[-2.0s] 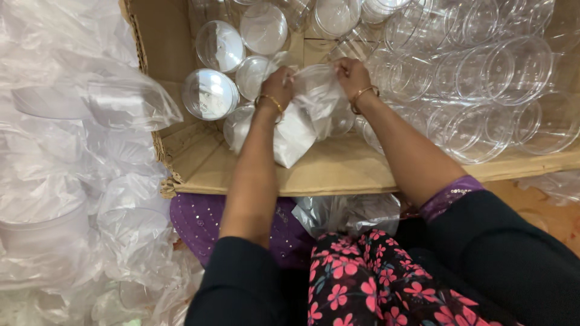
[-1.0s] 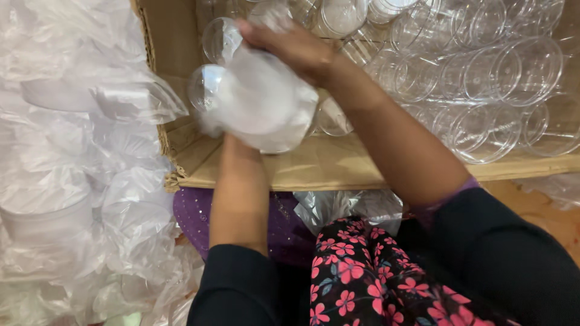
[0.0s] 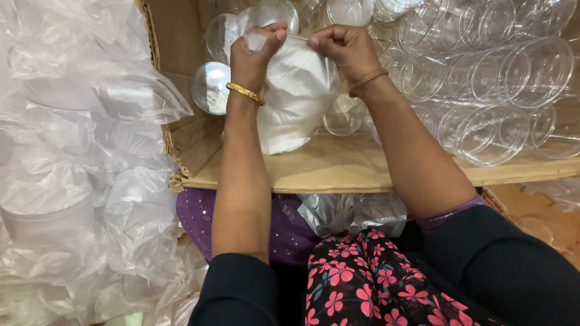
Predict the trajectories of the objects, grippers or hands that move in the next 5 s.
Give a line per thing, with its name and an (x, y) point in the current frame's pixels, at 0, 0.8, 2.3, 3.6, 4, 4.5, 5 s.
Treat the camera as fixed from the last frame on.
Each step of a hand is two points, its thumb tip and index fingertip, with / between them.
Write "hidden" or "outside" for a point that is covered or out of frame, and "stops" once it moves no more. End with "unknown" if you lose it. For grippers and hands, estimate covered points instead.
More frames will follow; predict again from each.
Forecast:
bundle of white plastic bags: (285, 113) (296, 118) (264, 138) (295, 120) (292, 120) (262, 118) (280, 128)
thin clear plastic bag: (304, 72) (303, 92) (296, 103) (343, 47) (329, 71) (325, 116) (312, 94)
left hand: (285, 35)/(281, 37) (275, 40)/(284, 60) (254, 114)/(252, 108) (287, 50)/(284, 51) (293, 45)/(292, 49) (245, 62)/(232, 50) (295, 76)/(300, 65)
right hand: (312, 42)/(310, 42) (326, 43)/(324, 54) (296, 111)/(289, 105) (329, 53)/(317, 55) (334, 18)/(327, 30) (356, 10)/(353, 36) (326, 60)/(316, 44)

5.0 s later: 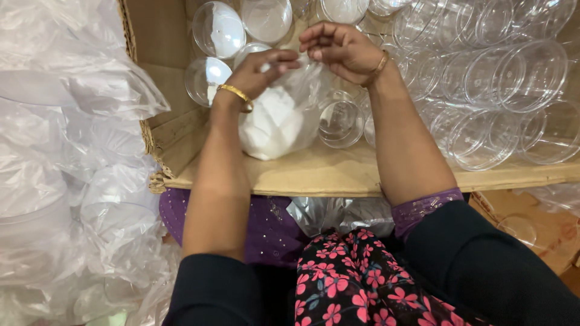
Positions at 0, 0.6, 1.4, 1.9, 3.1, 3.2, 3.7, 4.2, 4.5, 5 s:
bundle of white plastic bags: (270, 125) (261, 133) (266, 130) (270, 135) (280, 97) (282, 100) (295, 76) (291, 44) (289, 92) (297, 96)
thin clear plastic bag: (304, 91) (318, 95) (295, 87) (308, 102) hidden hidden (5, 43) (36, 65) stops
clear round plastic container: (295, 92) (295, 92) (295, 92) (302, 93) hidden hidden outside (35, 68) stops
left hand: (286, 71)/(291, 59) (289, 90)/(287, 91) (264, 78)/(261, 72) (266, 83)/(263, 77) (245, 14)/(252, 17) (244, 15)/(252, 19) (281, 24)/(277, 28) (280, 25)/(282, 21) (263, 5)/(259, 5) (291, 46)/(293, 34)
right hand: (319, 56)/(309, 38) (338, 38)/(338, 49) (313, 71)/(307, 64) (305, 57)/(300, 54) outside (225, 35)/outside (73, 89)/outside (91, 27)/outside (243, 35)/outside (310, 52)/(308, 53)

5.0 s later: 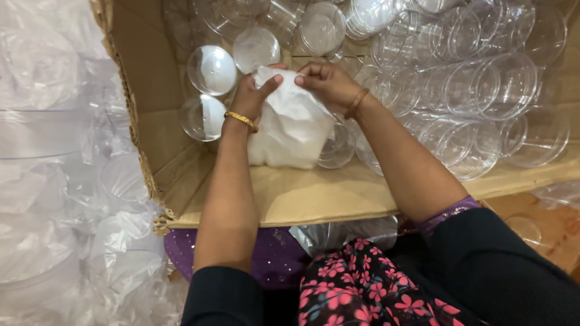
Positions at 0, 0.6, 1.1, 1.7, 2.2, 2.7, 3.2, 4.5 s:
bundle of white plastic bags: (290, 122) (291, 131) (271, 158) (295, 166) (270, 151) (267, 153) (270, 136) (271, 149)
thin clear plastic bag: hidden (292, 104) (318, 132) (337, 139) (303, 113) (297, 113) outside outside
clear round plastic container: (331, 143) (331, 143) (331, 143) (331, 143) (315, 132) (303, 112) outside outside
left hand: (279, 78)/(279, 66) (269, 69)/(275, 77) (283, 105)/(281, 106) (297, 108)/(291, 100) (271, 88)/(274, 82) (269, 87)/(270, 87) (250, 69)/(253, 65) (268, 84)/(269, 93)
right hand: (298, 80)/(296, 81) (305, 64)/(305, 71) (337, 85)/(336, 87) (343, 103)/(332, 98) (309, 72)/(304, 73) (301, 75)/(288, 88) outside (288, 80)/(285, 85)

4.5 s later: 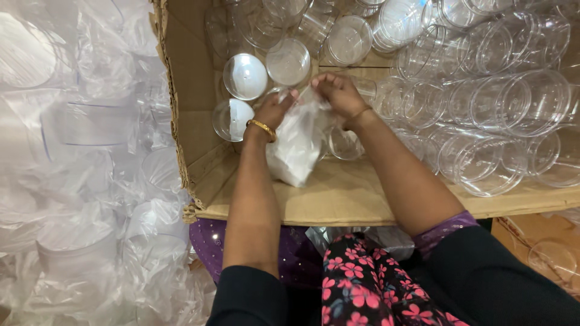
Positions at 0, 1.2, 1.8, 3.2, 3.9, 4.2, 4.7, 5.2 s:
bundle of white plastic bags: (293, 152) (280, 170) (276, 169) hidden (289, 121) (290, 130) (293, 126) (296, 149)
thin clear plastic bag: (306, 118) (320, 149) (312, 155) (296, 144) hidden hidden hidden hidden
clear round plastic container: (266, 145) (266, 145) (266, 145) (296, 155) hidden hidden hidden hidden
thin clear plastic bag: hidden hidden hidden hidden hidden (295, 100) (287, 95) (307, 122)
left hand: (294, 91)/(294, 99) (288, 135)/(288, 129) (288, 144)/(284, 142) (295, 76)/(294, 70) (251, 53)/(262, 51) (280, 75)/(278, 67) (257, 71)/(270, 75) (289, 90)/(295, 94)
right hand: (313, 88)/(310, 92) (328, 129)/(315, 125) (328, 131)/(313, 126) (294, 100)/(282, 92) (285, 86)/(288, 66) (301, 82)/(300, 82) (326, 63)/(320, 67) (303, 87)/(298, 85)

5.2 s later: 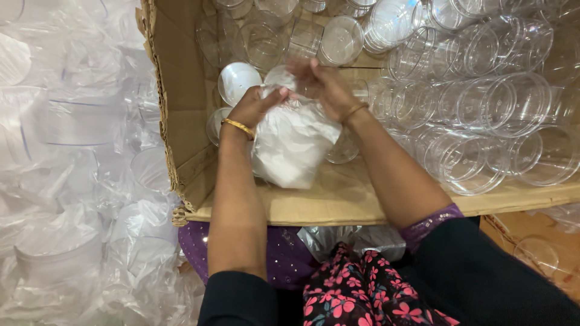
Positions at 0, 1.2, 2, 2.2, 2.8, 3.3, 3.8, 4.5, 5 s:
bundle of white plastic bags: (288, 149) (285, 144) (272, 139) (276, 143) (269, 149) (241, 144) (283, 123) (276, 137) (265, 135)
thin clear plastic bag: (299, 122) (291, 126) (291, 99) (300, 105) (301, 120) (291, 121) hidden hidden hidden
clear round plastic container: (283, 81) (283, 81) (283, 81) (283, 81) (301, 90) (281, 115) hidden hidden hidden
thin clear plastic bag: hidden hidden hidden hidden hidden hidden hidden (294, 119) (298, 96)
left hand: (281, 89)/(287, 94) (257, 73)/(267, 85) (266, 69)/(262, 65) (282, 74)/(282, 69) (278, 85)/(275, 95) (272, 77)/(286, 84) (260, 62)/(278, 77) (271, 78)/(279, 86) (278, 78)/(267, 80)
right hand: (295, 86)/(290, 85) (313, 71)/(313, 82) (315, 63)/(307, 54) (324, 66)/(315, 64) (318, 79)/(316, 83) (302, 70)/(283, 88) unknown

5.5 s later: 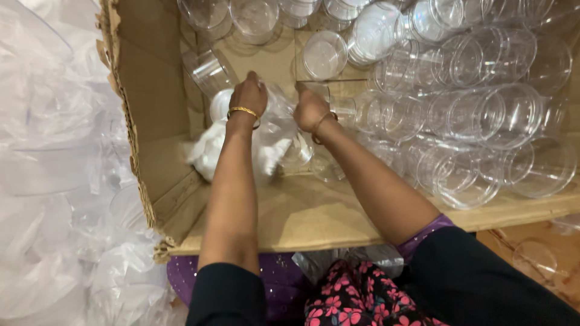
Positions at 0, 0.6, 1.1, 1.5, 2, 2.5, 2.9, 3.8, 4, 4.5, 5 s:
bundle of white plastic bags: (217, 149) (246, 156) (256, 173) (260, 171) (256, 177) (258, 171) (247, 181) (249, 150) (268, 170) (261, 168) (251, 186)
thin clear plastic bag: (275, 127) (266, 138) (278, 149) (282, 147) (284, 151) (286, 171) (301, 157) (283, 125) (294, 132) (307, 126) (321, 165)
clear round plastic container: (225, 106) (225, 106) (225, 106) (223, 111) (257, 120) stops
left hand: (265, 81)/(262, 76) (237, 95)/(232, 85) (244, 118)/(251, 100) (255, 119)/(252, 116) (257, 126)/(250, 122) (262, 114)/(255, 109) (254, 144)/(247, 136) (238, 101)/(235, 92) (264, 116)/(262, 111) (250, 113)/(257, 112) (272, 155)/(270, 154)
right hand: (300, 107)/(296, 89) (290, 110)/(273, 89) (305, 114)/(290, 103) (303, 116)/(303, 121) (303, 117)/(297, 107) (284, 124)/(285, 118) (309, 102)/(306, 112) (288, 105)/(271, 93) (311, 106)/(298, 97) (331, 80)/(330, 103) (339, 135)/(337, 140)

